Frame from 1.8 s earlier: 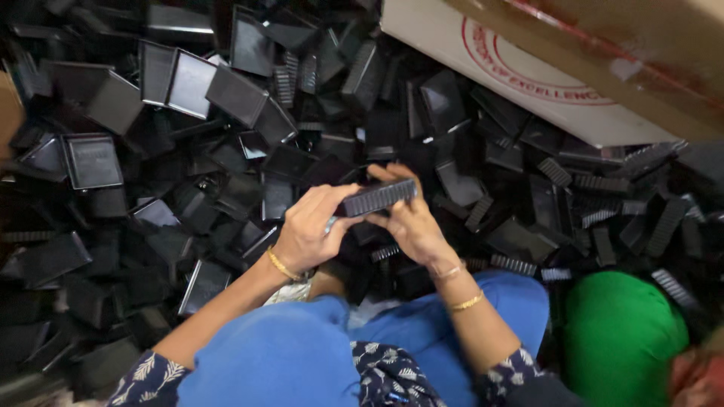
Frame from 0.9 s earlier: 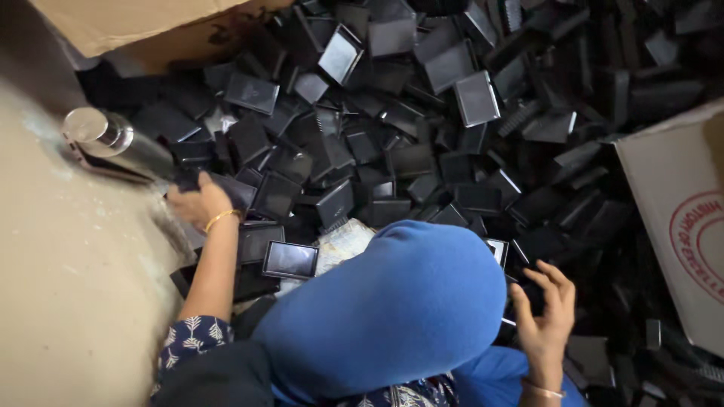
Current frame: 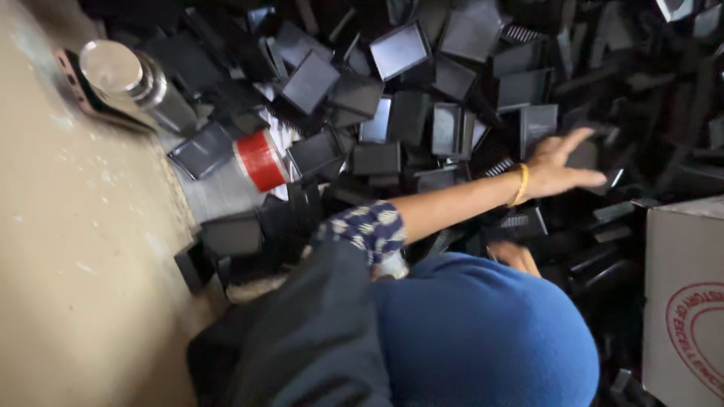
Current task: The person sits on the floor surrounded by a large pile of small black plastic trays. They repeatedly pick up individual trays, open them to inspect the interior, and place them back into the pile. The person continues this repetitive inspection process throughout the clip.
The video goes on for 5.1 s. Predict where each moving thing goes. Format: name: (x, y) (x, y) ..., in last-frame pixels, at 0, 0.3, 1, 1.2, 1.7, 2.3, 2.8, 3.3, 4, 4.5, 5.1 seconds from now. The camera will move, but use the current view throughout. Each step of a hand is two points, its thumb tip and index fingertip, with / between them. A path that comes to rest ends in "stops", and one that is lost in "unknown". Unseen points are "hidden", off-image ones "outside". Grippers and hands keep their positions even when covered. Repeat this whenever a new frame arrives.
red tape roll: (261, 159) (261, 159) (231, 174) (225, 184) (220, 193) (216, 210) (241, 205) stops
black plastic tray: (204, 150) (204, 150) (204, 150) (204, 150) (204, 150) (204, 150) (211, 161) (246, 136) (378, 207) (479, 261) (508, 302)
black ribbed plastic tray: hidden hidden hidden hidden hidden hidden hidden (439, 180) (462, 313) (445, 295) (492, 288)
left hand: (604, 177)/(594, 126) (386, 141)/(378, 115) (244, 197)/(235, 180) (240, 203)/(231, 181) (237, 177)/(222, 170) (214, 183)/(191, 182) (212, 172)/(196, 131) (233, 127)/(209, 118) (371, 228)/(389, 211) (431, 270)/(426, 248) (473, 314)/(486, 278)
right hand: (484, 280)/(498, 262) (364, 247)/(345, 223) (427, 220)/(409, 204) (492, 213)/(470, 192) (508, 183)/(516, 166) outside/(663, 394) (491, 224)/(506, 199) (419, 195)/(436, 192) (505, 325)/(483, 320) (494, 287)/(474, 286) (515, 310)/(506, 266)

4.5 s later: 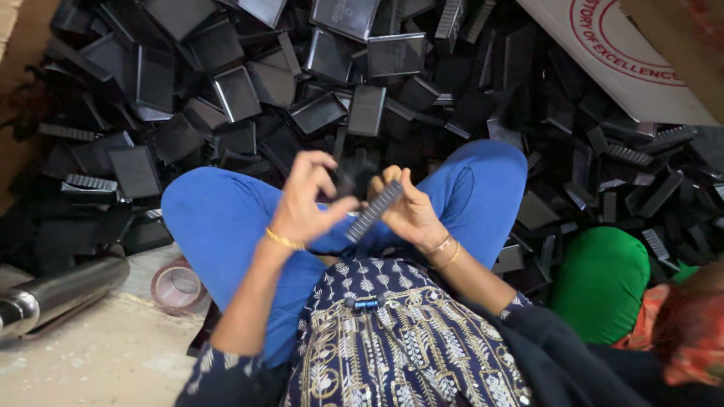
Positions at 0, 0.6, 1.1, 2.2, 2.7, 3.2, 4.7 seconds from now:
black plastic tray: (353, 175) (362, 207) (368, 209) hidden hidden hidden (333, 184)
black ribbed plastic tray: (376, 210) (380, 186) (383, 197) hidden hidden hidden (351, 179)
left hand: (345, 205)/(322, 195) (375, 223)/(358, 189) (397, 239)/(361, 190) (290, 329)/(304, 296) (262, 399)/(273, 390) unknown
right hand: (409, 167)/(393, 182) (407, 188)/(382, 155) (404, 212)/(380, 181) (495, 309)/(428, 288) (483, 271)/(467, 277) (516, 231)/(485, 225) (358, 181)/(350, 143)

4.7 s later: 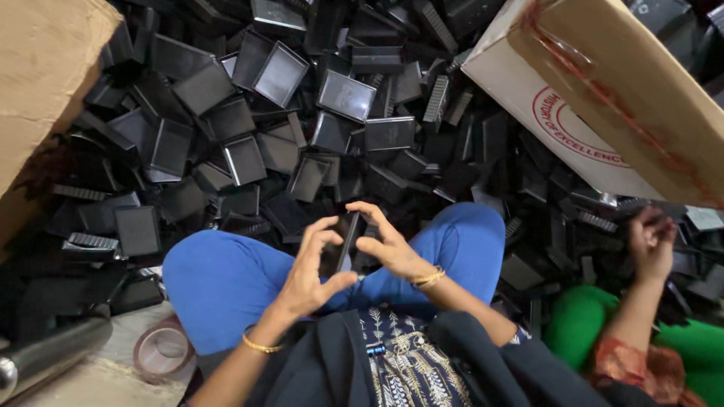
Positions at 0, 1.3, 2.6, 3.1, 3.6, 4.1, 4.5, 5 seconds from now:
black ribbed plastic tray: (308, 179) (310, 177) (341, 218) (368, 218) (363, 215) hidden hidden hidden
black plastic tray: (244, 161) (244, 161) (244, 161) (244, 161) (244, 161) (244, 161) (243, 154) (317, 178)
black ribbed plastic tray: hidden hidden (349, 99) (349, 99) (349, 99) (349, 99) (349, 102) (378, 184)
left hand: (354, 275)/(339, 237) (309, 196)/(304, 178) (347, 250)/(325, 216) (368, 261)/(357, 215) (333, 229)/(323, 202) (303, 182)/(300, 172) (282, 163)/(256, 154) (312, 201)/(303, 187)
right hand: (355, 242)/(348, 207) (697, 57)/(711, 42) (355, 259)/(353, 193) (382, 228)/(381, 175) (383, 221)/(389, 196) (400, 118)/(409, 87) (349, 124)/(357, 91) (377, 200)/(375, 157)

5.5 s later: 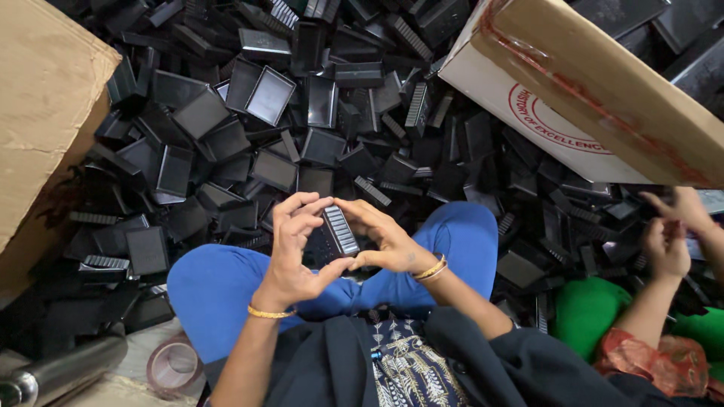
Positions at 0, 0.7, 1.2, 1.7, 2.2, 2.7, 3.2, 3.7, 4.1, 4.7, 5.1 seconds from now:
black plastic tray: (321, 237) (344, 220) (349, 228) hidden hidden hidden hidden hidden hidden hidden hidden
black ribbed plastic tray: (340, 231) (351, 209) (353, 218) hidden hidden hidden hidden hidden hidden hidden hidden
black plastic tray: (316, 181) (316, 181) (316, 181) (316, 181) (314, 180) (305, 197) (323, 209) (290, 215) (294, 218) (293, 222) hidden
black plastic tray: (324, 147) (324, 147) (324, 147) (324, 147) (322, 147) (326, 169) (337, 189) hidden hidden hidden hidden
left hand: (350, 259)/(321, 213) (341, 242)/(324, 212) (333, 241)/(320, 228) (307, 188)/(306, 180) (325, 194)/(337, 178) (318, 219)/(298, 182) (337, 236)/(319, 191) (302, 213)/(287, 193) (303, 216)/(292, 199) (302, 217)/(292, 200) (355, 216)/(364, 190)
right hand: (351, 269)/(336, 202) (371, 210)/(365, 179) (377, 225)/(378, 204) (388, 135)/(394, 110) (320, 170)/(305, 137) (335, 208)/(334, 161) (343, 191)/(340, 159) (381, 199)/(384, 176) (389, 215)/(389, 180) (385, 215)/(375, 196) (381, 204)/(383, 184)

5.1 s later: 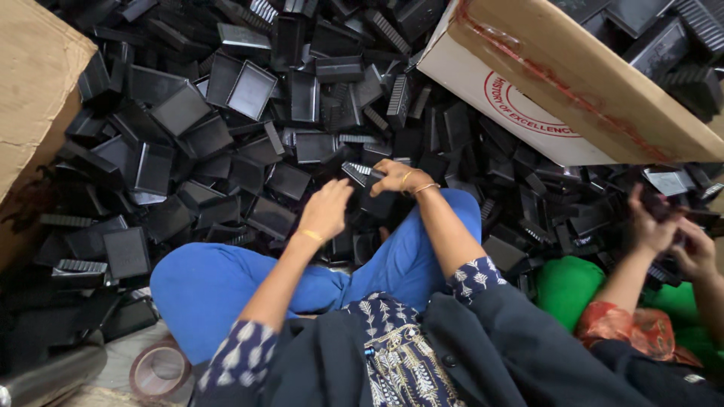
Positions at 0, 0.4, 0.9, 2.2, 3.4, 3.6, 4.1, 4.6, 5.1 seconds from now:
black ribbed plastic tray: hidden hidden (289, 192) (312, 220) (323, 249) (331, 244) (331, 221) hidden hidden
left hand: (341, 211)/(348, 184) (349, 196)/(350, 184) (281, 198)/(272, 185) (330, 236)/(294, 207) (348, 276)/(310, 249) (350, 280)/(313, 239) (319, 246)/(306, 225) (128, 248)/(96, 252) outside
right hand: (366, 197)/(367, 179) (368, 194)/(371, 172) (604, 14)/outside (335, 204)/(314, 183) (359, 279)/(343, 208) (357, 277)/(349, 203) (359, 216)/(347, 197) (493, 49)/(513, 28) (368, 155)/(364, 137)

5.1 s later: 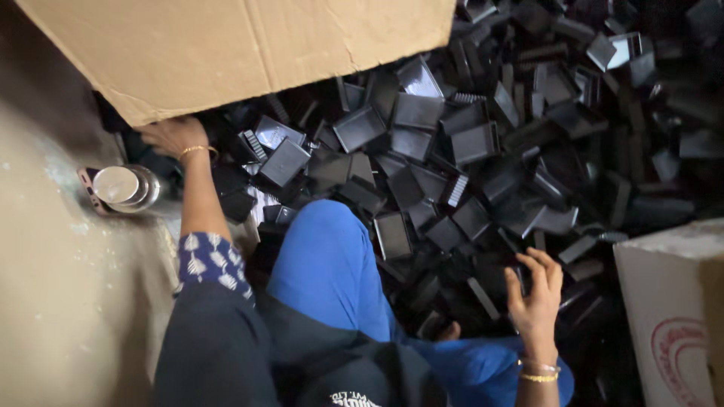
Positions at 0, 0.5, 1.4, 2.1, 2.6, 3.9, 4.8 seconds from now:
black plastic tray: hidden hidden hidden (505, 253) (474, 245) stops
clear plastic bag: hidden hidden (272, 142) (272, 142) (272, 142) (279, 143) (290, 186)
left hand: (180, 93)/(127, 94) (136, 89)/(101, 101) (328, 118)/(289, 107) (509, 245)/(532, 196) (265, 151)/(265, 150) (278, 181)/(275, 156) (270, 172)/(275, 153)
right hand: (509, 270)/(521, 257) (490, 307)/(498, 293) (463, 297)/(469, 281) (471, 296)/(480, 283) (470, 291)/(478, 281) (463, 295)/(471, 282) (460, 288)/(469, 275)

